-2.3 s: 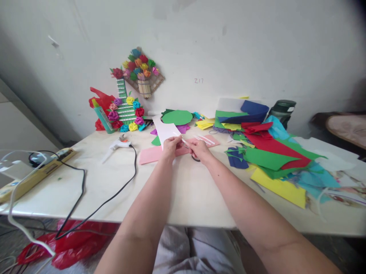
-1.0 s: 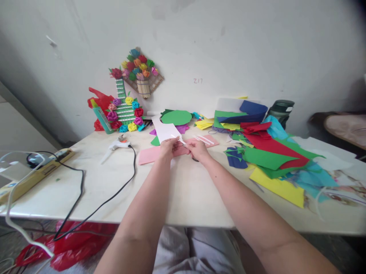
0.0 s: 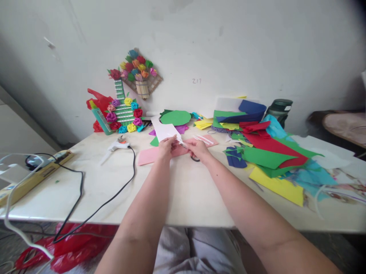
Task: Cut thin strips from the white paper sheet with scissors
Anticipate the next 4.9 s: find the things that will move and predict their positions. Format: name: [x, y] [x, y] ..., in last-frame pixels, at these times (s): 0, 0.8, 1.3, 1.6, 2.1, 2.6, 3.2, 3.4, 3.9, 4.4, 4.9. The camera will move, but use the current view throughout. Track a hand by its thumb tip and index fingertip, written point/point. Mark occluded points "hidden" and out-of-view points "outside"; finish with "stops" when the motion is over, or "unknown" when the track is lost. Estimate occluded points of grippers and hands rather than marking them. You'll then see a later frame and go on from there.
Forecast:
white paper sheet: [164, 131] [164, 131] [164, 130] [164, 130] [165, 130] [165, 130] [166, 131] [168, 134] [168, 134] [168, 131] [178, 121]
thin white paper strip: [181, 142] [181, 142] [182, 142] [182, 142] [197, 128] [207, 135] [207, 139] [201, 140] stops
left hand: [178, 135]/[175, 139] [176, 134]/[175, 138] [173, 132]/[172, 136] [170, 131]/[171, 137] [167, 132]/[169, 135] [171, 132]/[173, 137] [168, 133]/[170, 136] [160, 135]/[161, 137] [161, 138]/[157, 137] unknown
right hand: [184, 144]/[184, 145] [185, 146]/[186, 150] [186, 146]/[187, 150] [186, 146]/[186, 150] [202, 136]/[201, 139] [214, 142]/[213, 141] [215, 139]/[214, 140] [207, 139]/[206, 138] [185, 150]/[182, 143] [186, 149]/[182, 144] [193, 136]/[193, 142]

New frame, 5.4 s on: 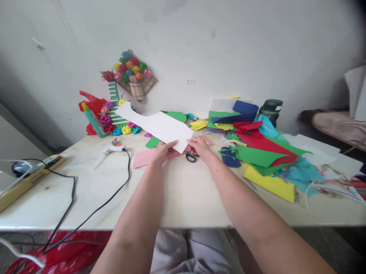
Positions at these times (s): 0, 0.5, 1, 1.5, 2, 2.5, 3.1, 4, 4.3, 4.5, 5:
white paper sheet: [160, 126] [143, 128] [139, 132] [143, 134] [148, 133] [149, 133] [150, 134] [148, 133] [142, 133] [140, 135] [141, 137]
black-handled scissors: [188, 155] [186, 153] [186, 146] [183, 140] [183, 141] [184, 140] [184, 140] [186, 143] [183, 144] [181, 145] [180, 146]
left hand: [177, 141]/[176, 140] [171, 138]/[169, 136] [165, 135]/[165, 134] [167, 134]/[166, 134] [171, 136]/[170, 135] [172, 136]/[172, 135] [172, 136]/[172, 135] [170, 137]/[171, 135] [168, 135]/[168, 133] [165, 134]/[165, 132] [165, 134]/[165, 132]
right hand: [187, 140]/[189, 146] [191, 157]/[189, 154] [188, 149]/[187, 149] [180, 141]/[182, 143] [179, 144]/[181, 144] [179, 143]/[181, 143] [179, 142]/[181, 142] [180, 139]/[182, 144] [179, 142]/[181, 147] [177, 143]/[179, 148] [174, 146]/[177, 148]

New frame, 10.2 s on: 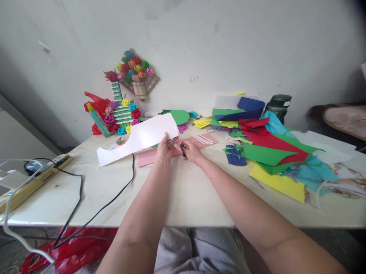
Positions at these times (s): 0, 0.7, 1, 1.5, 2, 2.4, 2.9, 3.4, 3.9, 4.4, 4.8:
right hand: [177, 146]/[179, 148] [178, 147]/[179, 147] [179, 147]/[179, 148] [178, 147]/[178, 147] [178, 147]/[178, 148] [176, 146]/[179, 147] [177, 144]/[180, 144] [177, 144]/[182, 140] [179, 144]/[184, 137] [178, 144]/[184, 137] [181, 142]/[187, 135]

